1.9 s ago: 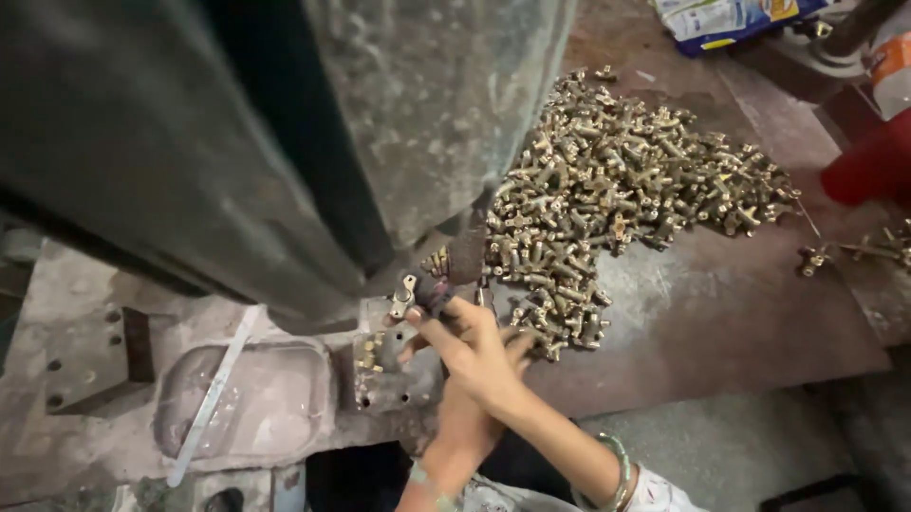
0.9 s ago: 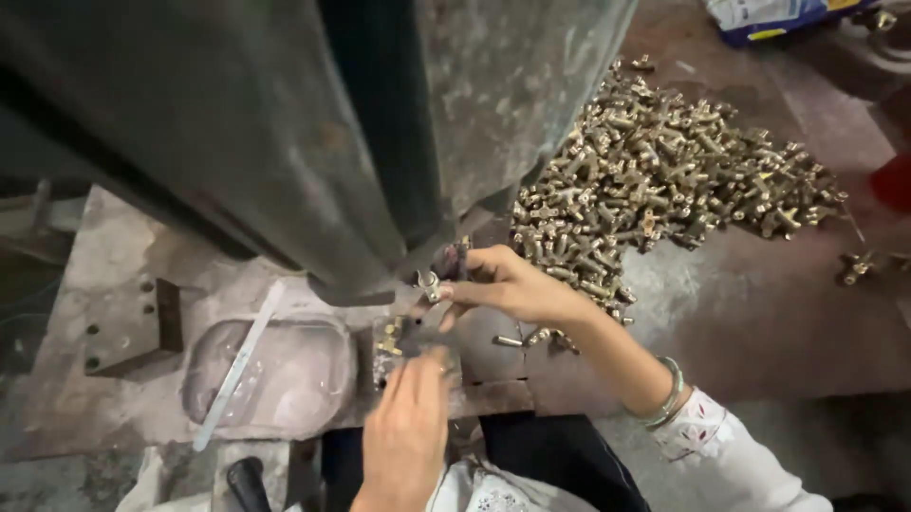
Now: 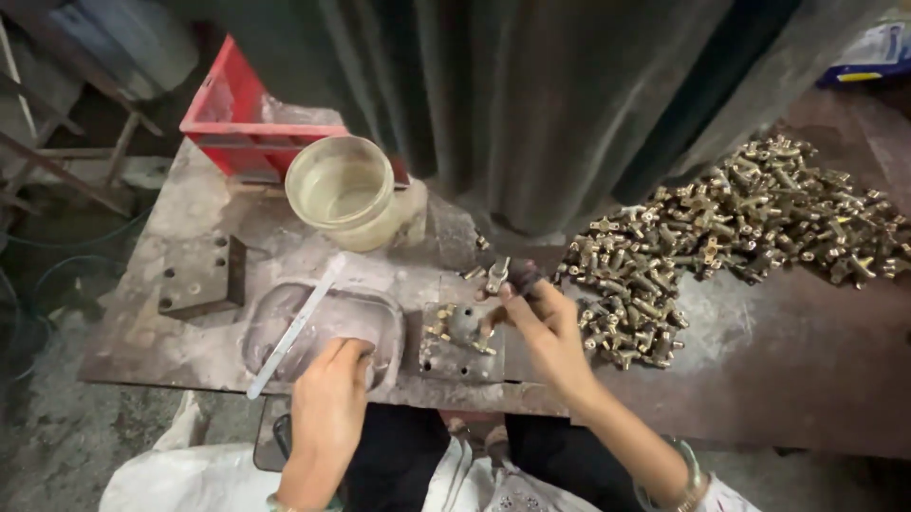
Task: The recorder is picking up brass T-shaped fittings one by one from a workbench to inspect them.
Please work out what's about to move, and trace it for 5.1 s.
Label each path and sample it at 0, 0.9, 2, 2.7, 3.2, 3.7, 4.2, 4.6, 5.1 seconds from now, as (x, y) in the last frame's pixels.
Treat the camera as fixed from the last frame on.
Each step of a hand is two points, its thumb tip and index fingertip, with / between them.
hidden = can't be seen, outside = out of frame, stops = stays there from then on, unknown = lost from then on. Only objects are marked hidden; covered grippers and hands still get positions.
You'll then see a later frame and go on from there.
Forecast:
dark cylindrical holder tool: (524, 276) (519, 282) (519, 294) (499, 347) (495, 326) (525, 292) (527, 276) (521, 270) (529, 262)
small dark-handled pin tool: hidden (456, 383) (437, 355) hidden hidden (425, 324) hidden hidden hidden
brass T-shaped fitting: (484, 338) (484, 338) (484, 338) (479, 324) (478, 340) (495, 310) (517, 273) (512, 263) (517, 280)
brass T-shaped fitting: hidden hidden hidden hidden hidden hidden hidden (582, 316) (532, 359)
left hand: (360, 364)/(363, 349) (467, 383)/(458, 366) (440, 363)/(428, 334) (465, 341)/(456, 323) (457, 343)/(442, 316) (453, 305)/(453, 292) (612, 300)/(617, 293) (567, 324)/(549, 316) (513, 374)/(516, 346)
right hand: (505, 295)/(498, 297) (500, 299)/(488, 295) (502, 301)/(490, 303) (493, 379)/(496, 366) (515, 366)/(502, 345) (503, 311)/(489, 301) (508, 299)/(498, 287) (504, 289)/(503, 269) (515, 283)/(496, 279)

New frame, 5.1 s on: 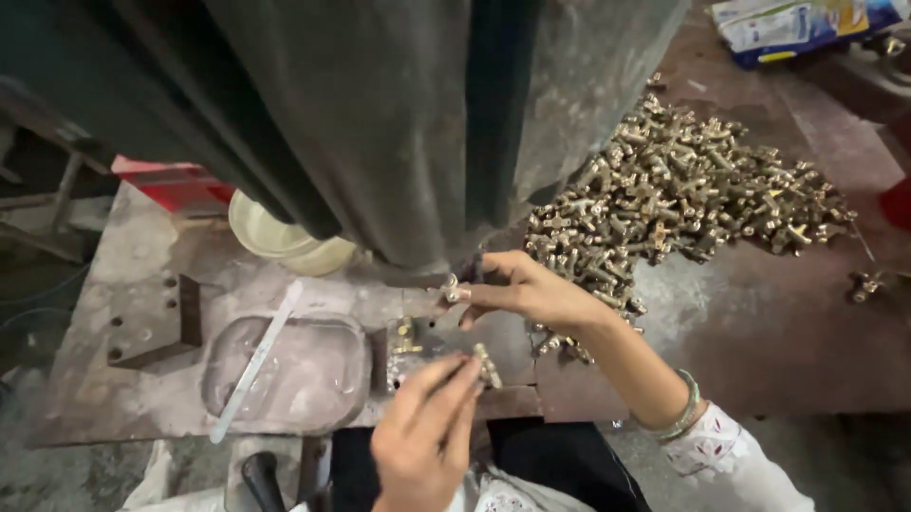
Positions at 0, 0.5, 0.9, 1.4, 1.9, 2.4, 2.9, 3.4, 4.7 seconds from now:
dark cylindrical holder tool: (474, 269) (466, 266) (468, 273) (475, 296) (472, 276) (460, 288) (468, 296) (472, 296) (454, 338)
small dark-handled pin tool: hidden hidden (514, 339) (420, 365) (325, 391) (374, 420) (395, 385) (397, 356) hidden
brass T-shaped fitting: (454, 292) (445, 286) (445, 292) (439, 294) (443, 283) (431, 293) (437, 300) hidden hidden
brass T-shaped fitting: (485, 366) (483, 356) (459, 359) (433, 361) (433, 361) (433, 361) (433, 361) (433, 361) (431, 345)
left hand: (468, 384)/(468, 354) (465, 379)/(465, 363) (437, 384)/(423, 345) (453, 411)/(451, 389) (331, 395)/(335, 385) (395, 413)/(385, 399) (420, 367)/(400, 353) (411, 373)/(396, 347) (418, 363)/(403, 335)
right hand: (462, 291)/(444, 290) (462, 290)/(446, 290) (457, 294)/(434, 290) (447, 312)/(443, 310) (455, 303)/(446, 294) (445, 311)/(438, 313) (452, 307)/(442, 305) (451, 310)/(440, 307) (462, 369)/(446, 344)

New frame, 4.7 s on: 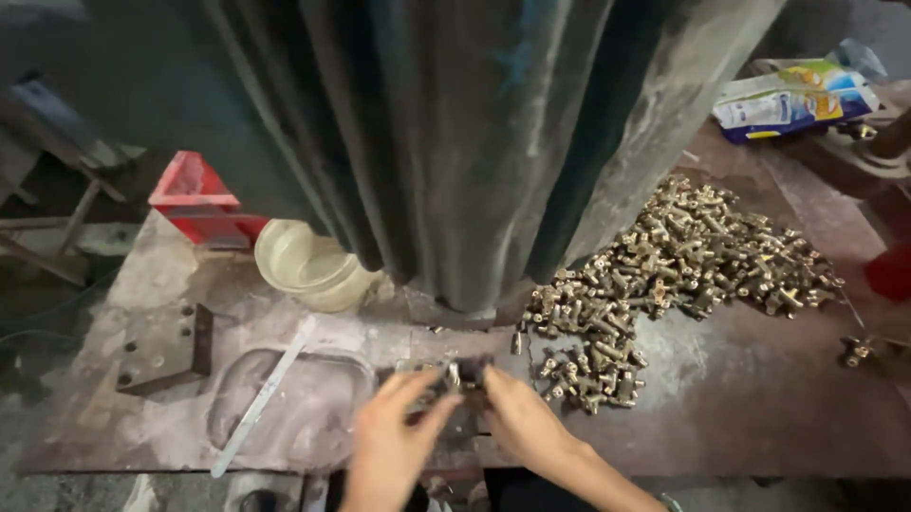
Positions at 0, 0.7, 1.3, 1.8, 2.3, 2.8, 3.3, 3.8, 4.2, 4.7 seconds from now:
dark cylindrical holder tool: (473, 371) (494, 326) (498, 319) (490, 300) (440, 334) (443, 325) (443, 312) (442, 308) (441, 316) (450, 344)
small dark-handled pin tool: hidden hidden hidden hidden hidden hidden (341, 432) (430, 439) (444, 438) (428, 381)
brass T-shaped fitting: (454, 375) (478, 319) (480, 323) (473, 319) (479, 325) (485, 325) (468, 328) (468, 323) (472, 333) (476, 348)
brass T-shaped fitting: hidden hidden hidden (511, 411) (481, 401) (451, 392) stops
left hand: (441, 392)/(429, 364) (461, 345)/(457, 332) (535, 339)/(540, 317) (488, 431)/(485, 402) (489, 398)/(494, 376) (515, 453)/(508, 439) (356, 427)/(354, 412) (445, 435)/(438, 423) (459, 430)/(447, 422) (436, 380)/(427, 363)
right hand: (478, 403)/(465, 377) (471, 343)/(463, 332) (478, 347)/(480, 327) (453, 343)/(451, 324) (435, 341)/(470, 360) (439, 345)/(451, 365) (436, 320)/(432, 338) (437, 322)/(445, 346) (438, 322)/(444, 343) (448, 330)/(441, 338)

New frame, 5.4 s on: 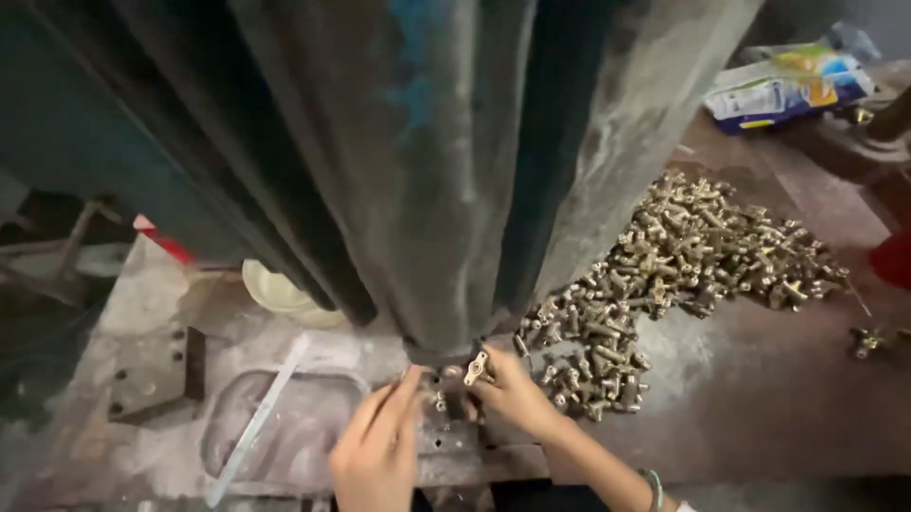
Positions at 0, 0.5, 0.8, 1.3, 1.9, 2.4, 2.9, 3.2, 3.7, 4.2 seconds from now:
dark cylindrical holder tool: (458, 381) (464, 387) (466, 370) (496, 335) (491, 312) (501, 305) (488, 313) stops
brass T-shaped fitting: (440, 404) (444, 389) (446, 381) (458, 354) (473, 320) (483, 319) (468, 328) stops
left hand: (417, 402)/(411, 369) (351, 399)/(347, 370) (444, 399)/(428, 372) (446, 356)/(439, 340) (533, 391)/(521, 373) (476, 429)/(491, 389) (506, 411)/(502, 395) (512, 409)/(507, 392) (491, 365)/(487, 359) (455, 424)/(463, 411)
right hand: (460, 360)/(454, 359) (500, 440)/(476, 420) (484, 405)/(472, 391) (480, 341)/(471, 342) (485, 335)/(474, 332) (489, 335)/(472, 335) (471, 351)/(458, 349) (482, 344)/(472, 340) (484, 341)/(467, 336) (480, 341)/(465, 338)

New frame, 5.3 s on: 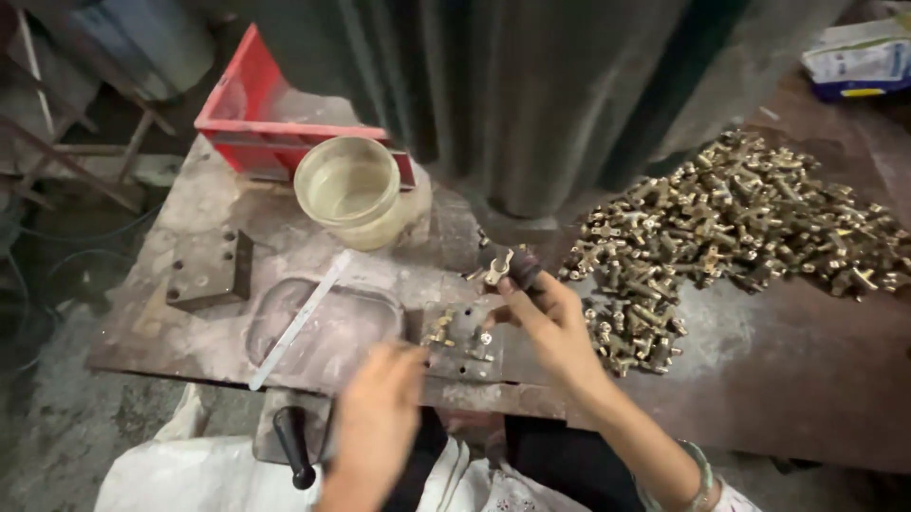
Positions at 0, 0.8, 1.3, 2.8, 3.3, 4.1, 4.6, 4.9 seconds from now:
dark cylindrical holder tool: (524, 269) (514, 272) (511, 267) (511, 304) (485, 341) (529, 271) (526, 265) (527, 264)
small dark-handled pin tool: (410, 351) (345, 364) (449, 388) (442, 328) hidden hidden hidden hidden
brass T-shaped fitting: (498, 270) (494, 278) (493, 273) (492, 312) hidden hidden hidden hidden
brass T-shaped fitting: (484, 341) (484, 341) (484, 341) hidden hidden (503, 267) (501, 276) (501, 277)
brass T-shaped fitting: hidden hidden hidden hidden hidden hidden (559, 392) (538, 361)
left hand: (412, 370)/(416, 355) (358, 364)/(359, 352) (463, 387)/(458, 374) (451, 347)/(445, 315) (371, 293)/(368, 263) (555, 351)/(560, 319) (530, 381)/(540, 375) (524, 381)/(517, 340)
right hand: (506, 281)/(497, 280) (502, 293)/(486, 277) (501, 288)/(487, 284) (500, 337)/(489, 333) (509, 376)/(500, 364) (507, 291)/(497, 286) (520, 280)/(507, 277) (517, 285)/(498, 281)

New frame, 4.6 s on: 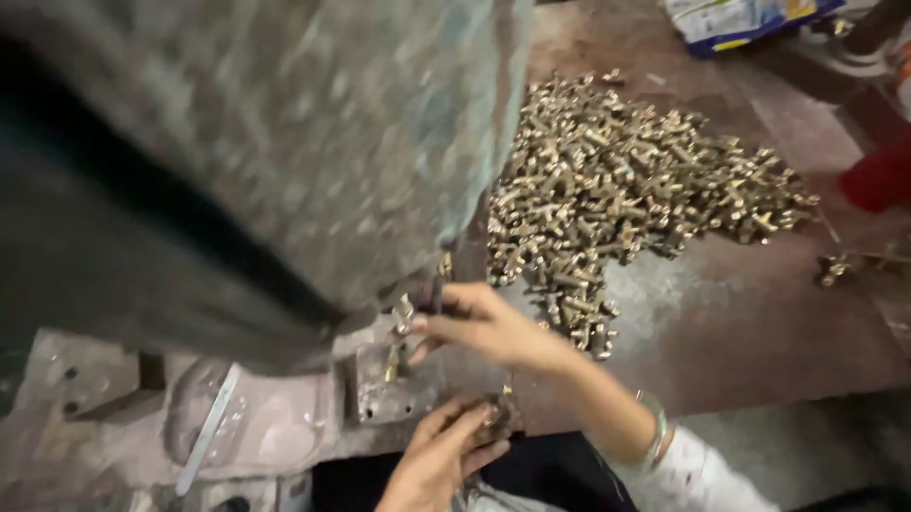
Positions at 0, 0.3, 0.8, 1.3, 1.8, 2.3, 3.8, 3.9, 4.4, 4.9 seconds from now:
dark cylindrical holder tool: (427, 296) (425, 297) (425, 295) (436, 304) (430, 314) (502, 273) (446, 315) (455, 322) (440, 329) (389, 320)
small dark-handled pin tool: hidden hidden hidden hidden (278, 436) (379, 454) (349, 340) (355, 348) (376, 376) hidden
brass T-shaped fitting: (403, 314) (399, 318) (395, 317) (401, 310) (393, 321) (467, 290) (392, 329) (388, 347) (398, 351) (410, 319)
brass T-shaped fitting: (501, 405) (458, 392) (434, 384) (417, 378) (417, 378) (417, 378) hidden hidden hidden hidden
left hand: (467, 404)/(478, 393) (442, 423)/(429, 380) (416, 401)/(416, 375) (368, 430)/(368, 408) (293, 426)/(286, 414) (389, 445)/(380, 435) (366, 364)/(359, 332) (364, 382)/(339, 365) (397, 372)/(382, 354) (399, 373)/(343, 332)
right hand: (423, 315)/(411, 312) (417, 322)/(400, 320) (415, 323)/(397, 318) (415, 327)/(408, 327) (415, 331)/(405, 328) (473, 294)/(480, 271) (432, 311)/(419, 310) (438, 315)/(423, 306) (438, 352)/(424, 338) (396, 338)/(389, 325)

